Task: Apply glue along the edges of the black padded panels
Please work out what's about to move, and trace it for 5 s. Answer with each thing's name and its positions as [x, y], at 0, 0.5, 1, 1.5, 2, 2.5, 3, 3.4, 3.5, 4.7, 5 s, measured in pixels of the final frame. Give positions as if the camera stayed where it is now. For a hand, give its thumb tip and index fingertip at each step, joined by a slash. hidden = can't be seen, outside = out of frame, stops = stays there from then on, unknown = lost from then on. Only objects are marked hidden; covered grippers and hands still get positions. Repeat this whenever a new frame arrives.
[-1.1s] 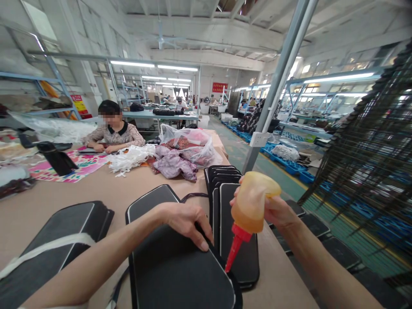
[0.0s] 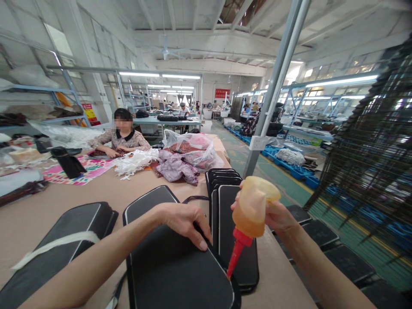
yellow glue bottle with red nozzle: [251, 213] [260, 216] [273, 218] [274, 219] [276, 225] [281, 233] [284, 240] [284, 241] [285, 242] [289, 246] [292, 245]
black padded panel: [175, 262] [166, 262] [164, 265] [165, 271] [170, 272] [175, 271] [177, 266] [178, 264] [177, 262] [174, 258] [183, 255]
left hand: [212, 257]/[214, 255] [202, 246]/[203, 247] [193, 229]/[190, 234] [194, 232]/[188, 237] [197, 229]/[189, 233] [201, 225]/[193, 230] [202, 224]/[194, 229] [202, 222]/[193, 228] [201, 221]/[193, 228] [192, 213]/[188, 218] [191, 213]/[188, 217]
right hand: [263, 203]/[246, 192] [274, 211]/[257, 190] [283, 220]/[282, 202] [283, 221]/[286, 203] [286, 227]/[284, 201] [293, 236]/[287, 210] [297, 242]/[288, 213] [298, 243]/[285, 214] [298, 243]/[285, 215] [298, 253]/[302, 232] [300, 252]/[303, 238]

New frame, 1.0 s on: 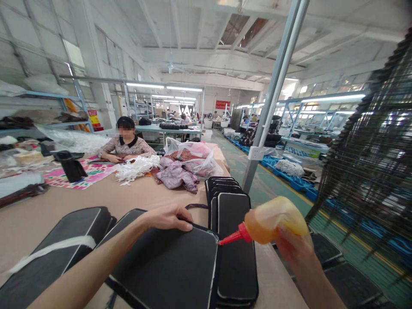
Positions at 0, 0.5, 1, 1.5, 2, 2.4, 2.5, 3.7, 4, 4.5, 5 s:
yellow glue bottle with red nozzle: [269, 222] [270, 223] [272, 229] [277, 237] [279, 243] [280, 243] [280, 244] [286, 251] [288, 249] [279, 237] [264, 230]
black padded panel: [166, 264] [167, 270] [171, 273] [176, 272] [178, 268] [179, 266] [178, 264] [175, 261] [183, 259] [186, 253] [181, 248]
left hand: [195, 231]/[191, 236] [196, 233]/[190, 239] [198, 231]/[190, 236] [202, 228]/[193, 233] [203, 227]/[194, 233] [203, 225]/[194, 232] [202, 225]/[193, 232] [193, 217]/[189, 223] [192, 217]/[188, 222] [186, 217]/[185, 224] [178, 219]/[177, 226]
right hand: [278, 224]/[278, 208] [279, 225]/[281, 209] [281, 230]/[280, 207] [287, 238]/[282, 215] [291, 244]/[283, 218] [292, 244]/[281, 219] [291, 245]/[280, 220] [294, 257]/[298, 237] [295, 255]/[298, 243] [285, 241]/[294, 226] [269, 235]/[277, 218]

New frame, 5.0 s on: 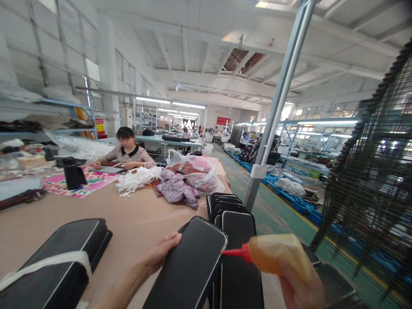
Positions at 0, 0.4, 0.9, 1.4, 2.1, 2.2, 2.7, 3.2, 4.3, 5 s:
yellow glue bottle with red nozzle: [274, 254] [267, 250] [264, 254] [261, 260] [262, 270] [262, 270] [260, 278] [259, 286] [255, 295] [250, 298]
black padded panel: [187, 269] [182, 272] [180, 276] [176, 285] [176, 292] [176, 293] [178, 294] [179, 290] [179, 280] [176, 271]
left hand: [185, 235]/[183, 243] [181, 236]/[177, 245] [180, 237]/[178, 244] [181, 237]/[178, 245] [187, 233]/[185, 239] [188, 232]/[186, 239] [190, 228]/[187, 235] [189, 224]/[187, 233] [184, 222]/[183, 226] [176, 222]/[176, 225]
right hand: [280, 259]/[287, 241] [273, 254]/[281, 238] [269, 258]/[277, 242] [267, 264]/[272, 249] [268, 274]/[271, 254] [268, 275]/[271, 256] [266, 282]/[269, 260] [265, 290]/[267, 263] [261, 301]/[261, 267] [257, 305]/[257, 271]

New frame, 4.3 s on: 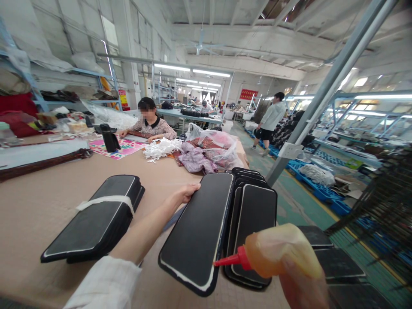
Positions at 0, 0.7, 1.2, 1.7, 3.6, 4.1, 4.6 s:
yellow glue bottle with red nozzle: [276, 251] [269, 252] [275, 256] [289, 253] hidden hidden hidden
black padded panel: [200, 228] [198, 223] [196, 213] [201, 210] [241, 207] [258, 217] [247, 214]
left hand: [206, 187]/[204, 190] [197, 187]/[197, 188] [187, 184]/[190, 186] [184, 184]/[188, 185] [225, 212]/[233, 212] [263, 204]/[260, 181] [251, 198]/[257, 189]
right hand: [283, 257]/[285, 232] [277, 259]/[279, 235] [276, 264]/[290, 248] [292, 258]/[294, 243] unknown

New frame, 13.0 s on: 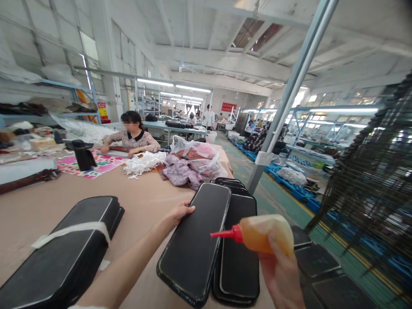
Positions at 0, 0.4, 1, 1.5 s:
yellow glue bottle with red nozzle: [263, 234] [256, 213] [254, 209] [259, 214]
black padded panel: [196, 239] [199, 233] [199, 232] [201, 224]
left hand: [200, 209]/[200, 207] [195, 213]/[202, 205] [196, 215]/[208, 203] [195, 210]/[207, 197]
right hand: [269, 234]/[268, 225] [262, 212]/[267, 207] [258, 212]/[264, 206] [260, 220]/[269, 214]

